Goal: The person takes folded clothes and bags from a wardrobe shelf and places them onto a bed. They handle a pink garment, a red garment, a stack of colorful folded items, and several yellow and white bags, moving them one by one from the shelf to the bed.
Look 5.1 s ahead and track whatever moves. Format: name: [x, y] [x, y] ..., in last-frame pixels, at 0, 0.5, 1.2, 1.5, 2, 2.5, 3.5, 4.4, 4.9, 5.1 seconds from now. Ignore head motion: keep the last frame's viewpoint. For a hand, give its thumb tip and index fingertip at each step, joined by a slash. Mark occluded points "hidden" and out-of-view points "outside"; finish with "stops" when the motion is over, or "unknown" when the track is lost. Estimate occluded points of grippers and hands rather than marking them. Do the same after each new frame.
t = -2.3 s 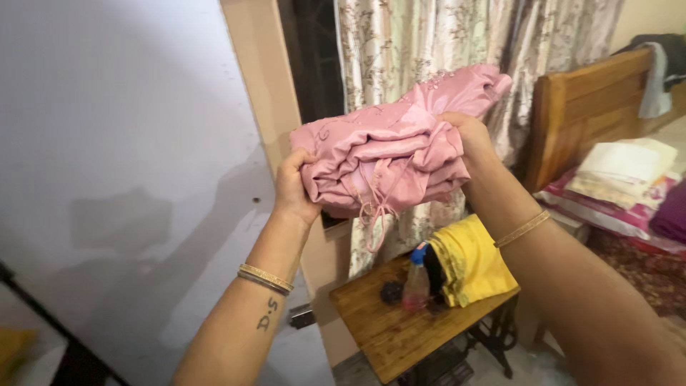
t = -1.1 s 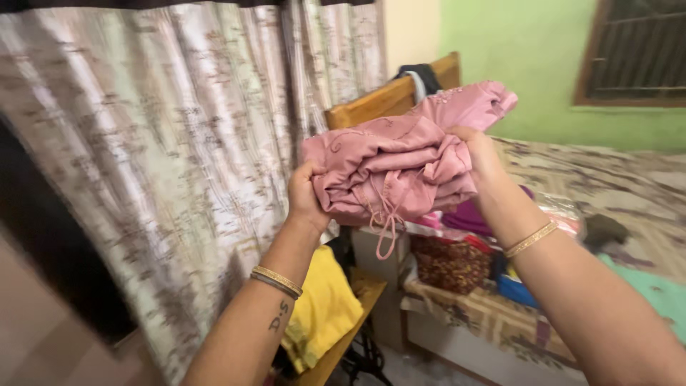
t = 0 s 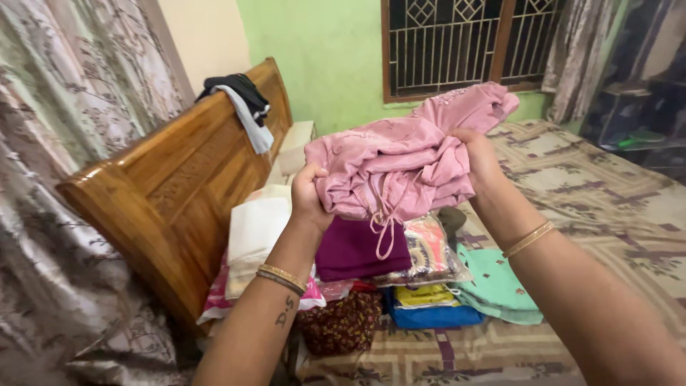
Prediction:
pink embroidered garment: [394, 167] [406, 157] [421, 168] [420, 216] [423, 219] [424, 212] stops
left hand: [325, 169]/[344, 151] [353, 168]/[351, 166] [377, 197]/[375, 179] [382, 251]/[375, 231] [381, 234]/[367, 224] [422, 264]/[400, 235] [404, 243]/[400, 226] [336, 249]/[323, 223] [286, 275]/[266, 238] [270, 275]/[249, 244]
right hand: [451, 132]/[436, 134] [452, 136]/[445, 140] [448, 175]/[440, 174] [441, 236]/[434, 231] [470, 227]/[484, 231] [411, 244]/[421, 227] [404, 241]/[416, 218] [331, 239]/[332, 219] [284, 260]/[282, 233] [266, 269]/[260, 241]

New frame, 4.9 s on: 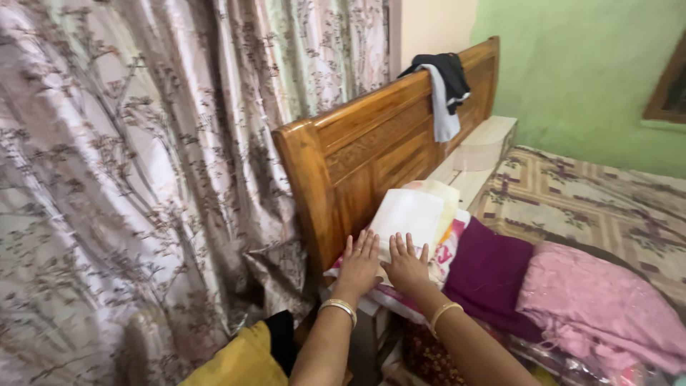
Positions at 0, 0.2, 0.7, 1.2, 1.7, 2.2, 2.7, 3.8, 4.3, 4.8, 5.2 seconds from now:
left hand: [379, 280]/[375, 236] [363, 272]/[357, 234] [301, 260]/[298, 231] [249, 270]/[237, 245] [192, 317]/[176, 292] outside/[55, 368] outside unknown
right hand: [382, 265]/[393, 237] [362, 264]/[369, 236] [308, 255]/[304, 230] [257, 272]/[244, 245] [205, 318]/[186, 287] outside/[61, 361] outside unknown

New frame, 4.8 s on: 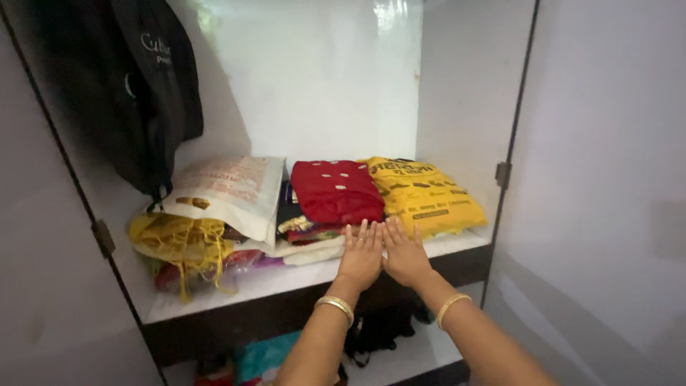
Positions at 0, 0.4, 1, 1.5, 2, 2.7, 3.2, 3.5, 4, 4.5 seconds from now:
red folded garment with white motifs: [336, 191] [336, 191] [336, 191] [336, 191] [336, 191] [325, 185] [323, 185] [314, 185] [309, 183] [321, 188]
left hand: [379, 254]/[378, 225] [358, 232]/[358, 209] [336, 184]/[337, 163] [326, 173]/[314, 166] [309, 165]/[292, 160] [305, 167]/[289, 163] [306, 166]/[289, 162] [304, 170]/[289, 168] [307, 173]/[292, 166] [299, 169]/[290, 168]
right hand: [380, 256]/[383, 224] [362, 233]/[363, 209] [335, 187]/[342, 164] [339, 178]/[347, 169] [348, 178]/[358, 181] [346, 185]/[352, 181] [346, 167]/[351, 171] [321, 161]/[332, 150] [312, 169]/[319, 154] [354, 167]/[350, 170]

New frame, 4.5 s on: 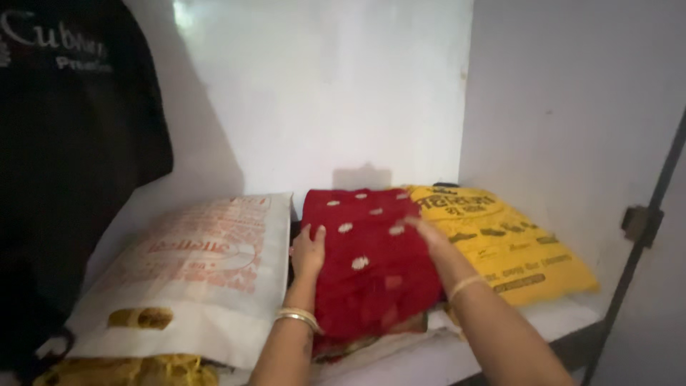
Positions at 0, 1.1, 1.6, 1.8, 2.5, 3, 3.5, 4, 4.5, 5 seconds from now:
red folded garment with white motifs: [367, 261] [392, 243] [517, 289] [576, 296] outside outside outside hidden hidden hidden
left hand: [323, 227]/[307, 223] [357, 250]/[393, 236] [420, 228]/[434, 228] [476, 239]/[483, 235] outside outside outside unknown
right hand: [404, 218]/[396, 221] [432, 160]/[419, 170] [607, 220]/[587, 227] outside/[676, 223] outside unknown

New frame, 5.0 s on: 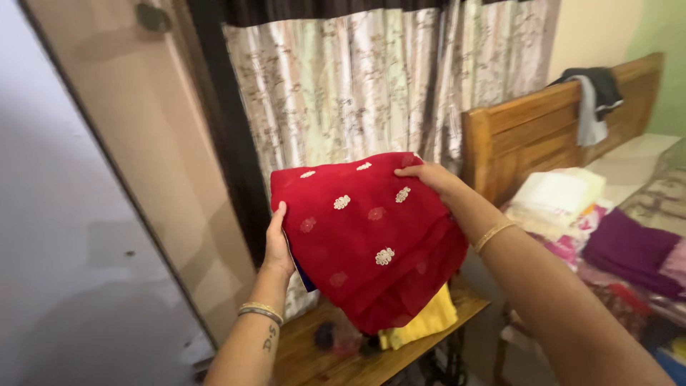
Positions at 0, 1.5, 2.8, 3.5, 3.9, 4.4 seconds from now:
red folded garment with white motifs: [368, 234] [568, 193] [683, 214] [672, 236] [674, 239] [668, 236]
left hand: [283, 204]/[300, 198] [519, 161]/[524, 163] [645, 187]/[631, 169] [677, 258]/[663, 236] [677, 261]/[662, 239] [663, 256]/[633, 230]
right hand: [399, 173]/[399, 172] [622, 164]/[618, 172] outside outside outside outside

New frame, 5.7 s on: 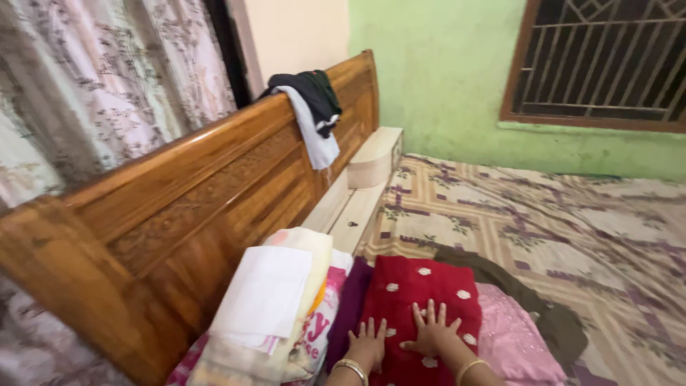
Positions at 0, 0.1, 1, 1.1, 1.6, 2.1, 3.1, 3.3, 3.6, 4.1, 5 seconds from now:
left hand: [379, 373]/[383, 318] [376, 373]/[381, 323] [252, 382]/[226, 324] outside/[194, 336] outside outside outside outside unknown
right hand: [400, 348]/[415, 304] [400, 345]/[413, 301] [260, 342]/[269, 290] [230, 358]/[240, 300] outside/[88, 371] outside outside outside outside unknown

